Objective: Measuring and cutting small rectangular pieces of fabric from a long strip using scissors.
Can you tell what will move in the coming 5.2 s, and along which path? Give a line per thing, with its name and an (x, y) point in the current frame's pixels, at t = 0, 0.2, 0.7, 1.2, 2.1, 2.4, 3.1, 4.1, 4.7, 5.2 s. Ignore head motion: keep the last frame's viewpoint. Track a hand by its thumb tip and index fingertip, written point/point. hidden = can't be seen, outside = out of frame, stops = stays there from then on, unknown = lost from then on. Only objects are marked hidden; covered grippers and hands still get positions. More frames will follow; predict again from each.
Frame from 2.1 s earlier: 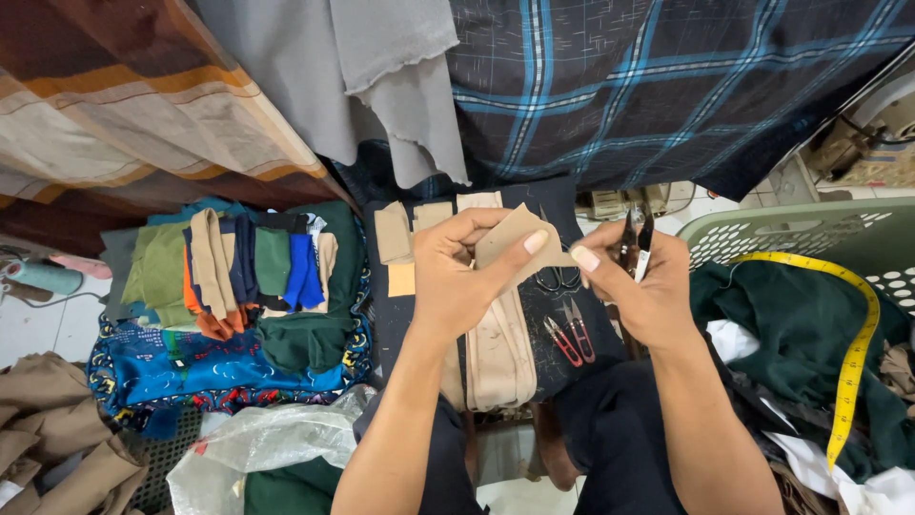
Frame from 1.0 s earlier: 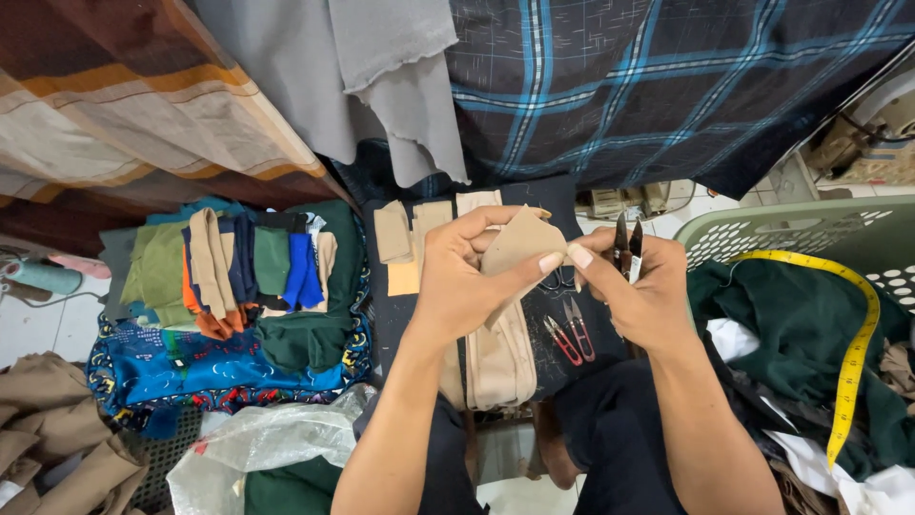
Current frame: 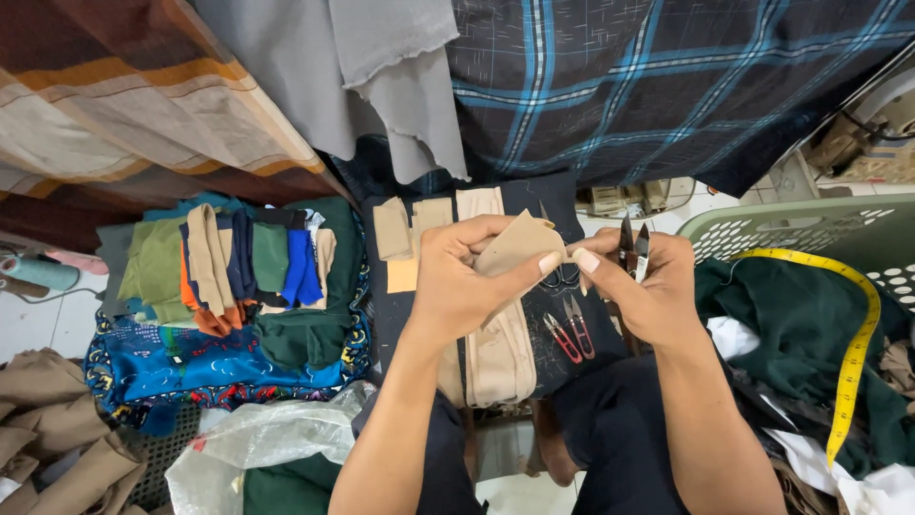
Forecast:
small beige fabric piece: (520, 246) (521, 246) (542, 249) (555, 260) (546, 266) (535, 240) (564, 287) (487, 231) (487, 215) (541, 239)
black thread snips: (632, 259) (632, 260) (637, 248) (630, 265) (641, 261) (650, 244) (635, 259) (577, 277) (598, 264) (612, 252)
left hand: (557, 260)/(544, 225) (557, 261)/(543, 221) (538, 248)/(543, 228) (543, 259)/(558, 249) (563, 282)/(558, 210) (551, 251)/(534, 214) (566, 304)/(564, 197) (466, 187)/(457, 191) (417, 172)/(456, 195) (542, 228)/(542, 224)
right hand: (581, 254)/(574, 255) (577, 261)/(574, 258) (590, 241)/(581, 244) (569, 270)/(570, 267) (585, 269)/(591, 260) (601, 236)/(594, 239) (578, 258)/(577, 270) (518, 314)/(521, 291) (536, 281)/(547, 263) (540, 259)/(553, 247)

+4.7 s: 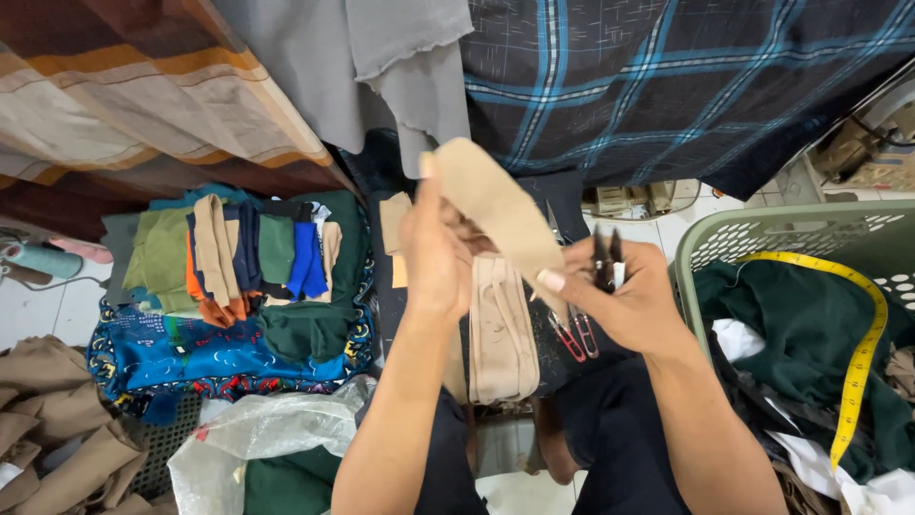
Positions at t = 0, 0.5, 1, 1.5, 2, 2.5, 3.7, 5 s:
small beige fabric piece: (497, 212) (551, 236) (543, 203) (528, 199) (514, 199) (511, 206) stops
black thread snips: (608, 263) (622, 251) (636, 248) (645, 252) (600, 246) (585, 267) stops
left hand: (429, 166)/(467, 190) (553, 225)/(553, 221) (558, 250)/(533, 181) (554, 247)/(518, 169) (556, 259)/(526, 197) (552, 263)/(524, 219) (552, 270)/(525, 224) (556, 271)/(528, 229)
right hand: (545, 279)/(556, 261) (549, 257)/(563, 245) (560, 256)/(578, 235) (562, 255)/(587, 233) (622, 253)/(589, 218) (593, 271)/(580, 244) (598, 276)/(582, 254) (597, 275)/(583, 252)

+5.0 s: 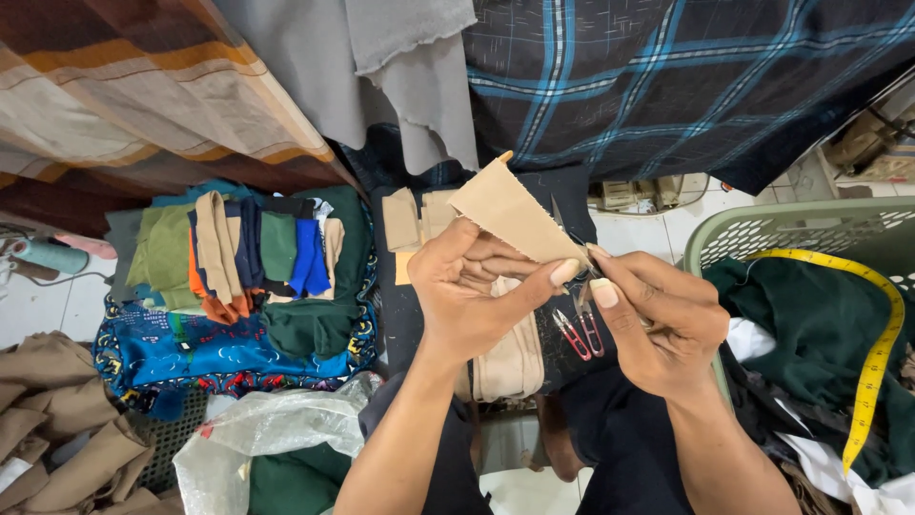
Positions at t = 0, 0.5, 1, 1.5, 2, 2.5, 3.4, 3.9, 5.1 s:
small beige fabric piece: (512, 212) (514, 214) (512, 214) (512, 214) (511, 215) (509, 216) (512, 219) (512, 220) (521, 232)
left hand: (561, 275)/(532, 230) (561, 272)/(533, 231) (563, 274)/(533, 235) (565, 276)/(534, 241) (560, 276)/(530, 238) (559, 274)/(529, 235) (557, 279)/(529, 243) (555, 280)/(528, 243) (564, 283)/(545, 259)

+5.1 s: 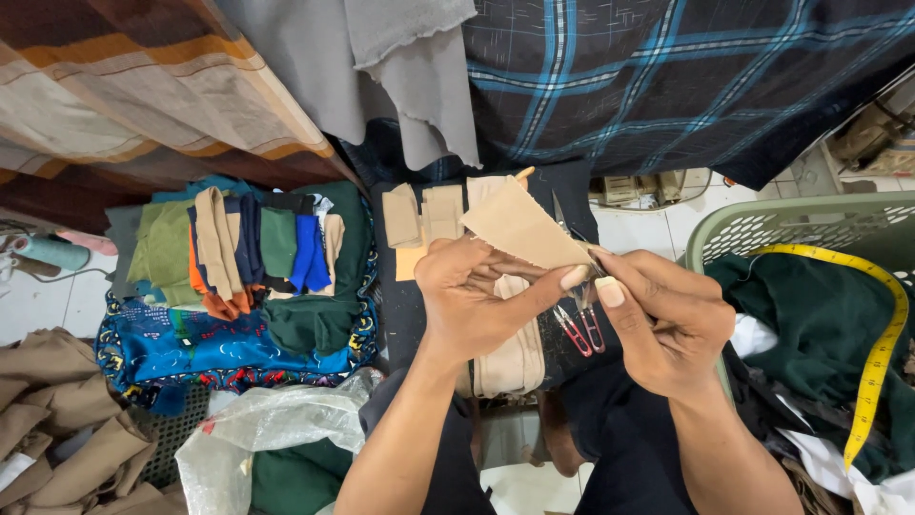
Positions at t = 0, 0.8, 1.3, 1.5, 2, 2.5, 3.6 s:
black thread snips: (598, 269) (599, 269) (599, 271) (599, 271) (599, 272) (598, 269) (621, 272)
left hand: (565, 280)/(545, 256) (569, 276)/(547, 276) (566, 279)/(544, 277) (563, 281)/(548, 272) (570, 277)/(551, 273) (570, 284)/(563, 262) (584, 285)/(561, 252)
right hand: (600, 278)/(592, 252) (599, 277)/(591, 251) (602, 279)/(596, 255) (602, 277)/(595, 253) (606, 280)/(596, 257) (599, 278)/(590, 253) (626, 291)/(607, 246)

